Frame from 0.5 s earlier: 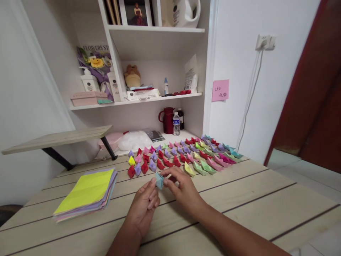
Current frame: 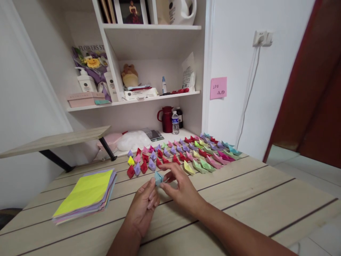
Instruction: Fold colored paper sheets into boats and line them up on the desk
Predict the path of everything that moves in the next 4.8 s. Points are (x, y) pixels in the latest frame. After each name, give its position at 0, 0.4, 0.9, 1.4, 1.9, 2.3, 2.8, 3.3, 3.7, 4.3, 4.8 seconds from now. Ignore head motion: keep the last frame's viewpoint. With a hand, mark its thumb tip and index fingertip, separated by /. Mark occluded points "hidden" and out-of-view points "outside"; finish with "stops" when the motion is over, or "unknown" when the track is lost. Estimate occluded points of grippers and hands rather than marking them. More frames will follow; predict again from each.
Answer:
right hand: (164, 186)/(159, 169) (167, 186)/(159, 170) (167, 185)/(158, 171) (167, 183)/(160, 167) (163, 183)/(159, 177) (162, 184)/(158, 176) (163, 187)/(158, 174) (166, 184)/(158, 174) (164, 181)/(157, 175) (164, 181)/(157, 177) (162, 181)/(160, 179)

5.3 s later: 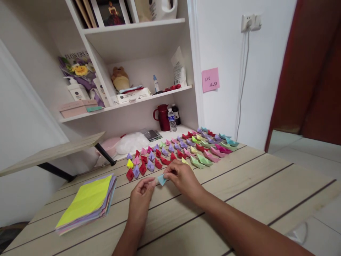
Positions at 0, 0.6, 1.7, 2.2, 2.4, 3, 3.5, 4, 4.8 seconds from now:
light blue origami paper boat: (161, 180) (162, 188) (164, 193) stops
left hand: (157, 182)/(154, 180) (162, 188)/(163, 189) (162, 188)/(162, 191) (158, 188)/(158, 189) (160, 189)/(159, 188) (157, 187)/(160, 183) (161, 189)/(162, 191) (164, 191)/(165, 191) (163, 194)/(164, 195)
right hand: (165, 175)/(165, 178) (165, 182)/(164, 185) (165, 185)/(164, 188) (166, 184)/(164, 187) (165, 187)/(163, 189) (168, 184)/(165, 187) (166, 187)/(165, 188) (166, 186)/(164, 188) (173, 192)/(168, 185)

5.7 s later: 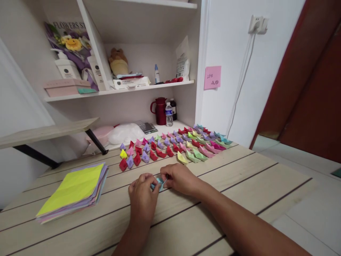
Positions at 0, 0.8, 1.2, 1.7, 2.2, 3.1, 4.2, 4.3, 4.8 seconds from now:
light blue origami paper boat: (159, 184) (156, 179) (158, 179) (157, 182) (155, 179) (156, 178) (159, 173) (159, 171) (157, 170)
left hand: (156, 186)/(159, 187) (158, 178)/(156, 183) (157, 178)/(156, 183) (156, 174)/(157, 185) (159, 180)/(157, 184) (160, 179)/(154, 169) (159, 176)/(156, 179) stops
right hand: (167, 186)/(166, 184) (165, 177)/(166, 177) (162, 184)/(160, 177) (162, 179)/(167, 176) (167, 177)/(166, 176) (163, 178)/(161, 179) (159, 162)/(162, 175) (161, 159)/(163, 175) (154, 176)/(159, 179)

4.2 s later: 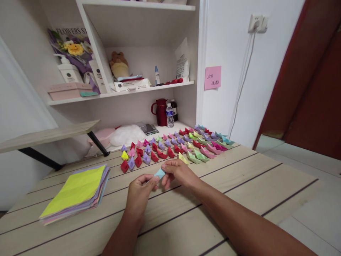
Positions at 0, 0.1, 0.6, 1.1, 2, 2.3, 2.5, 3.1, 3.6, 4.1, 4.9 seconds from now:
light blue origami paper boat: (159, 174) (160, 173) (158, 171) (159, 177) (154, 172) (153, 172) (153, 173) (153, 174) (154, 172) (152, 172) (152, 177)
left hand: (160, 177)/(157, 180) (159, 177)/(157, 180) (157, 177)/(156, 179) (161, 178)/(158, 182) (155, 175)/(149, 167) (163, 179)/(160, 176) (162, 178)/(157, 181) (156, 173)/(162, 184) (142, 170)/(153, 180) (156, 175)/(152, 172) (149, 171)/(152, 185)
right hand: (159, 164)/(163, 176) (161, 160)/(164, 176) (154, 177)/(160, 181) (160, 168)/(159, 164) (162, 175)/(163, 176) (158, 174)/(163, 175) (157, 176)/(163, 177) (158, 176)/(163, 177) (161, 175)/(163, 176) (161, 171)/(159, 175) (159, 174)/(159, 177)

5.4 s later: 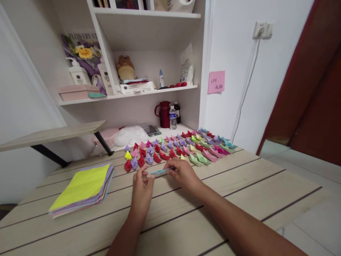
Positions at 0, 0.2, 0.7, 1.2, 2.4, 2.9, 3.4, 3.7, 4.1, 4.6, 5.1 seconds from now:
light blue origami paper boat: (159, 174) (161, 179) (163, 171) (157, 179) (156, 181) (158, 179) (162, 180) (164, 181) (164, 180) (164, 184) (164, 182)
left hand: (151, 175)/(148, 168) (151, 185)/(152, 172) (154, 183)/(154, 173) (155, 186)/(154, 174) (154, 187)/(153, 180) (152, 187)/(154, 176) (155, 187)/(160, 181) (156, 188)/(160, 189) stops
right hand: (169, 173)/(164, 172) (171, 182)/(163, 175) (173, 176)/(165, 168) (169, 184)/(163, 183) (169, 182)/(163, 181) (171, 179)/(167, 180) (174, 177)/(169, 180) (174, 178)/(169, 181) (170, 182)/(162, 175) (168, 183)/(164, 181) (168, 184)/(164, 180)

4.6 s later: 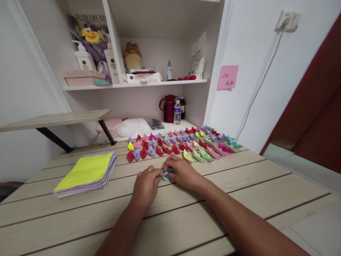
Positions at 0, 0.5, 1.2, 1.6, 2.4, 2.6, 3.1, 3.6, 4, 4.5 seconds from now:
light blue origami paper boat: (166, 176) (166, 175) (166, 177) (167, 180) (164, 172) stops
left hand: (158, 178)/(164, 180) (158, 178)/(162, 179) (160, 179)/(163, 180) (161, 178)/(165, 180) (156, 179)/(160, 179) (157, 179)/(160, 180) (158, 180)/(160, 180) (156, 175)/(155, 166) (151, 173)/(150, 160) (151, 173)/(152, 167)
right hand: (170, 175)/(166, 173) (170, 176)/(166, 172) (169, 176)/(168, 175) (169, 176)/(168, 177) (173, 177)/(169, 170) (172, 176)/(171, 173) (174, 175)/(171, 171) (172, 173)/(172, 173) (175, 175)/(168, 166) (175, 179)/(173, 174)

